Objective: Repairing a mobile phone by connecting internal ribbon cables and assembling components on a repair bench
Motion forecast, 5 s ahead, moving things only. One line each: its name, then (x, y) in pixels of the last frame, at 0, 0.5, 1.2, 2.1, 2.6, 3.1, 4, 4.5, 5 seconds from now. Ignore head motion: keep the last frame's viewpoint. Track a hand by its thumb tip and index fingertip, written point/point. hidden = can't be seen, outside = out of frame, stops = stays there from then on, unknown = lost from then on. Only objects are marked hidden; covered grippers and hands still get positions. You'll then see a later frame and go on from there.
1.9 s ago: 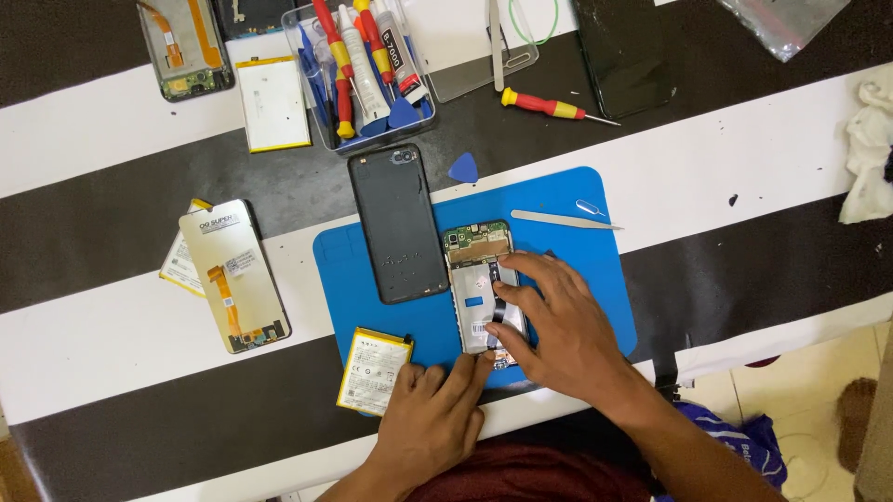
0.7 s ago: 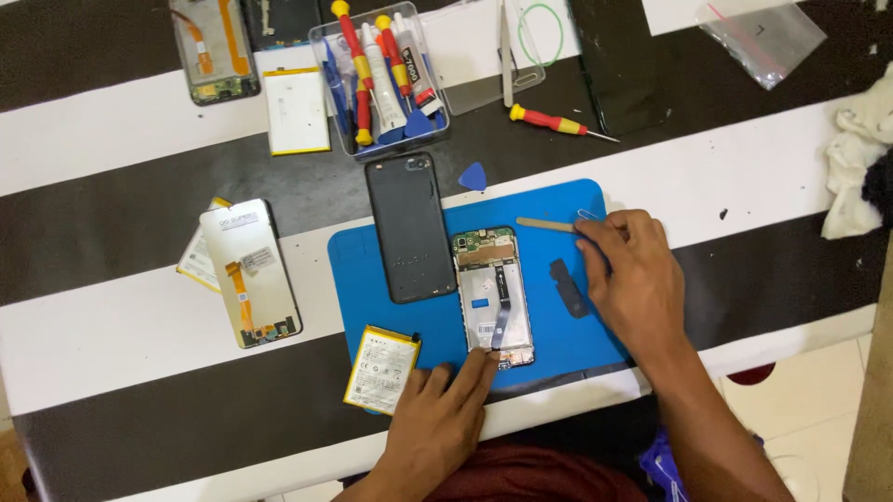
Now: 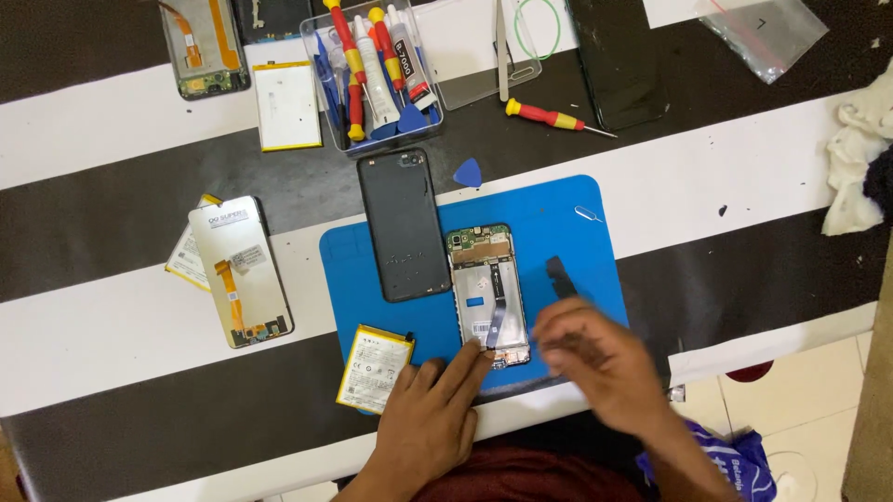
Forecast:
silver metal tweezers: (557, 282) (547, 339) (545, 343) (551, 343) (550, 344) (549, 342) (599, 269) stops
left hand: (473, 407)/(488, 355) (473, 406)/(487, 357) (482, 375)/(485, 350) (486, 359)/(485, 349) (489, 358)/(485, 355) (486, 360)/(487, 354) (487, 360)/(488, 356) (482, 356)/(482, 350) (468, 371)/(472, 343)
right hand: (548, 353)/(543, 343) (516, 348)/(517, 341) (516, 351)/(515, 345) (521, 352)/(523, 344) (518, 349)/(517, 345) (519, 349)/(518, 347) (604, 293)/(610, 280) (499, 355)/(494, 349) (496, 356)/(491, 348)

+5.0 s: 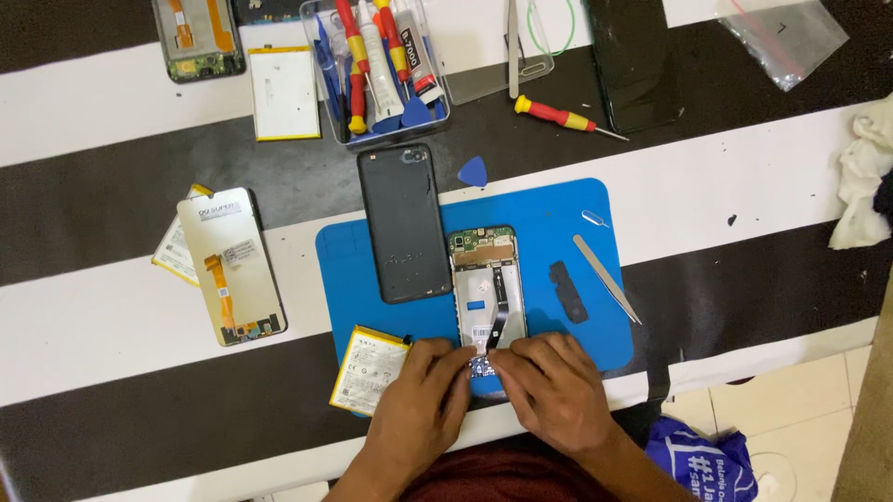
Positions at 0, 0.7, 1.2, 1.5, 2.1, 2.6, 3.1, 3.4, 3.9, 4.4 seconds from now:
right hand: (498, 363)/(494, 355) (508, 386)/(492, 360) (498, 382)/(492, 359) (500, 381)/(491, 357) (501, 384)/(492, 359) (509, 379)/(491, 359) (499, 385)/(491, 359) (495, 384)/(493, 359) (504, 381)/(493, 363) (517, 389)/(492, 366)

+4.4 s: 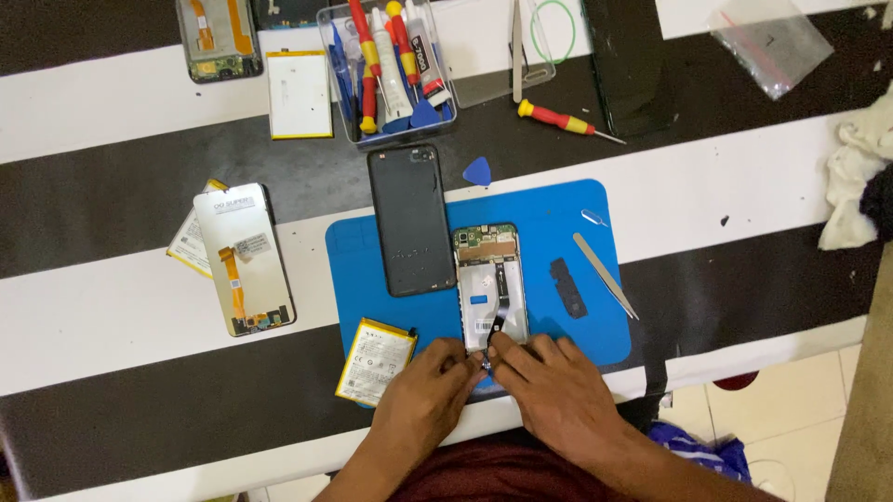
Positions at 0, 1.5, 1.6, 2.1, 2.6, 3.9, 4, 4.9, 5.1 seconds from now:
left hand: (482, 374)/(477, 358) (501, 350)/(495, 317) (503, 353)/(495, 320) (503, 360)/(497, 335) (508, 358)/(495, 342) (484, 363)/(494, 331) (473, 349)/(496, 311) (461, 325)/(476, 299) (459, 331)/(476, 303)
right hand: (517, 382)/(493, 360) (512, 305)/(501, 286) (511, 304)/(501, 286) (503, 306)/(502, 287) (506, 282)/(505, 283) (519, 315)/(507, 312) (513, 312)/(506, 311) (498, 329)/(500, 305) (500, 329)/(500, 303)

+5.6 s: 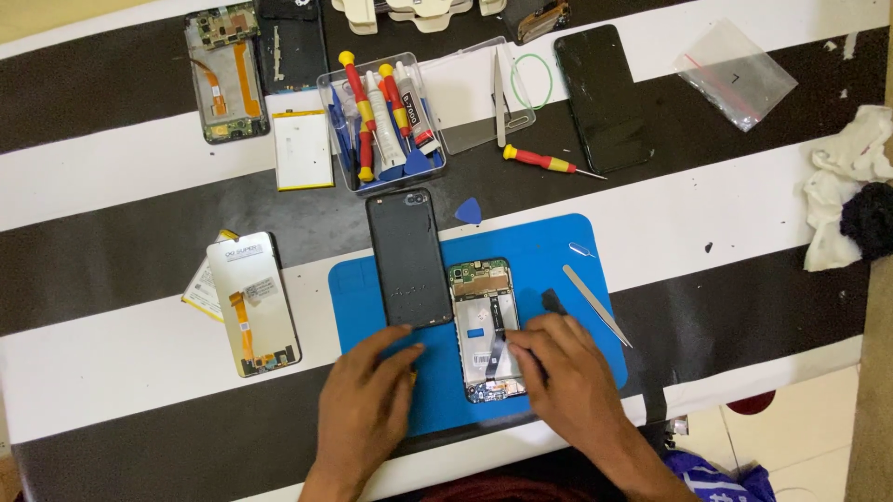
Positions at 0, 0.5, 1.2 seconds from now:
left hand: (408, 372)/(419, 348) (442, 394)/(455, 356) (502, 400)/(503, 345)
right hand: (513, 349)/(509, 335) (586, 356)/(578, 343) (584, 353)/(576, 348)

